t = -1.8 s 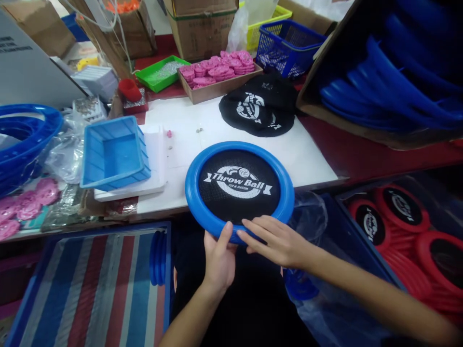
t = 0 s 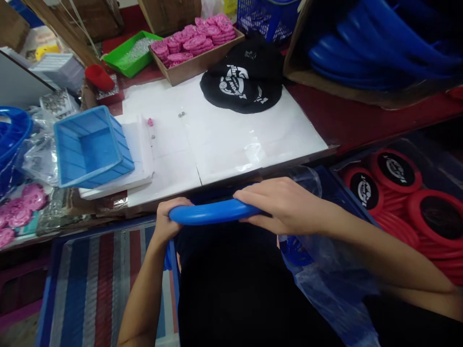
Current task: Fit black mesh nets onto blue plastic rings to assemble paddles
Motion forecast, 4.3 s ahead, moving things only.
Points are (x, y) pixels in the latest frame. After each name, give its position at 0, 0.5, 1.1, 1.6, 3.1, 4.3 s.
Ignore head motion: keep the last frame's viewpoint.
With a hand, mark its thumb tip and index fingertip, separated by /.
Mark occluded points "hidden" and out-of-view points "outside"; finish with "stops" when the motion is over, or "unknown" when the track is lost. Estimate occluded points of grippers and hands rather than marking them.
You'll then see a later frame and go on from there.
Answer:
blue paddle with black mesh net: (216, 211) (223, 219) (224, 218) (237, 215) (232, 205) (229, 68)
left hand: (187, 216)/(193, 213) (216, 230)/(219, 206) (213, 241)/(211, 205) (218, 240)/(219, 214) (246, 220)/(226, 202) outside/(203, 51)
right hand: (241, 218)/(235, 204) (234, 229)/(237, 210) (248, 229)/(231, 211) (256, 235)/(252, 214) (239, 204)/(248, 195) (245, 25)/(249, 89)

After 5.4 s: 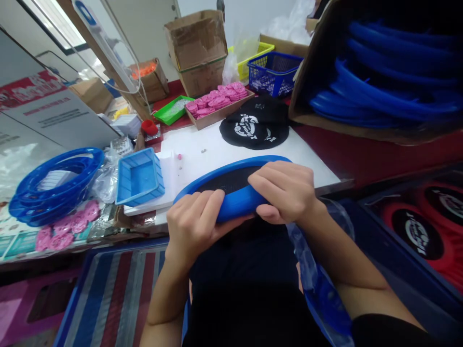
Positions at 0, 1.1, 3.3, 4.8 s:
blue paddle with black mesh net: (235, 188) (223, 189) (234, 221) (130, 146)
left hand: (250, 215)/(227, 196) (180, 216)/(178, 192) (228, 261)/(224, 259) (152, 187)/(135, 179)
right hand: (255, 213)/(244, 188) (267, 185)/(252, 164) (271, 187)/(260, 185) (188, 159)/(189, 154)

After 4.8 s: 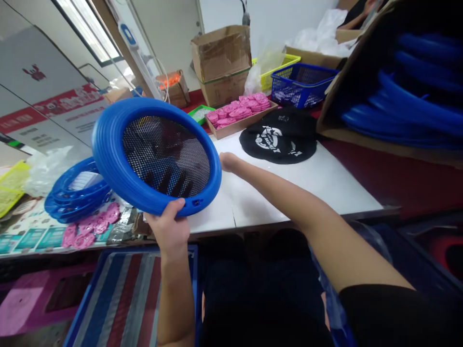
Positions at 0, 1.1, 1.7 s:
blue paddle with black mesh net: (159, 157) (217, 150) (227, 143)
left hand: (177, 199)/(161, 190) (241, 189)/(232, 186) (242, 193)/(233, 177)
right hand: (207, 168)/(208, 162) (253, 190)/(249, 186) (258, 190)/(269, 193)

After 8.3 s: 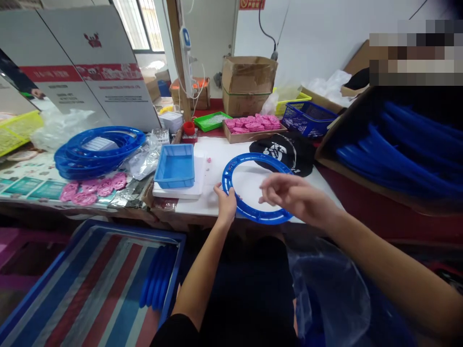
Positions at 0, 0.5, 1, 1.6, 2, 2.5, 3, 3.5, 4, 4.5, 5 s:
blue plastic ring: (259, 188) (267, 194) (267, 195) (280, 201) (284, 199) (286, 197) (288, 197) (288, 192) (277, 195) (273, 194) (278, 194)
left hand: (231, 186)/(222, 183) (237, 212)/(237, 206) (236, 192)/(240, 192) (258, 211)/(261, 216) (268, 221)/(272, 227) (279, 225)/(279, 227) (279, 224)/(281, 228) (282, 228)/(290, 234) (266, 223)/(270, 228) (260, 220)/(263, 224) (259, 221)/(260, 222)
right hand: (278, 197)/(260, 188) (349, 239)/(344, 230) unknown

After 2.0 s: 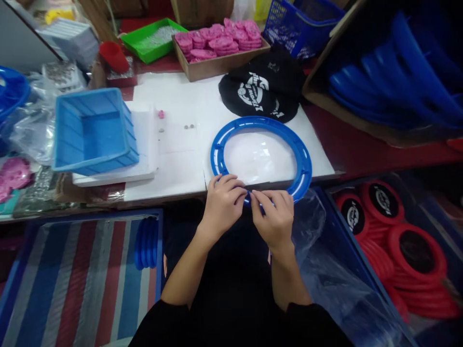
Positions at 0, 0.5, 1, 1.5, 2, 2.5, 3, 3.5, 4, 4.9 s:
blue plastic ring: (261, 162) (264, 159) (266, 158) (266, 150) (253, 159) (248, 158) (255, 159) (255, 158) (248, 161) (251, 156)
left hand: (243, 191)/(248, 196) (255, 193)/(256, 196) (256, 192)/(258, 196) (259, 195)/(267, 199) (241, 193)/(245, 197) (234, 191)/(238, 195) (233, 192)/(235, 192) (235, 192)/(237, 195) (239, 198)/(246, 198) (240, 192)/(248, 194)
right hand: (255, 196)/(251, 194) (267, 197)/(264, 202) (271, 196)/(267, 202) (271, 195)/(273, 193) (262, 194)/(262, 197) (253, 195)/(254, 197) (252, 188)/(252, 189) (256, 193)/(251, 196) (258, 195)/(250, 193) (261, 188)/(258, 191)

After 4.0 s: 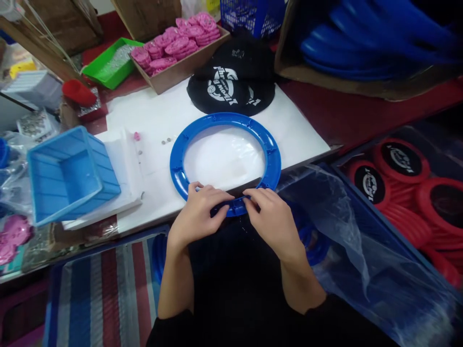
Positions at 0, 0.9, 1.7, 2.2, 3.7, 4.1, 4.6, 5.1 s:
blue plastic ring: (226, 164) (220, 161) (220, 163) (220, 163) (209, 172) stops
left hand: (227, 204)/(235, 202) (228, 197)/(236, 198) (239, 194)/(241, 198) (235, 197)/(235, 202) (228, 202)/(238, 199) (231, 202)/(240, 199) (231, 206)/(238, 202) (238, 201)/(239, 205)
right hand: (247, 195)/(240, 195) (248, 188)/(246, 192) (250, 189)/(244, 190) (257, 186)/(255, 190) (241, 199)/(233, 197) (255, 192)/(251, 196) (251, 192)/(249, 199) (250, 195)/(250, 199)

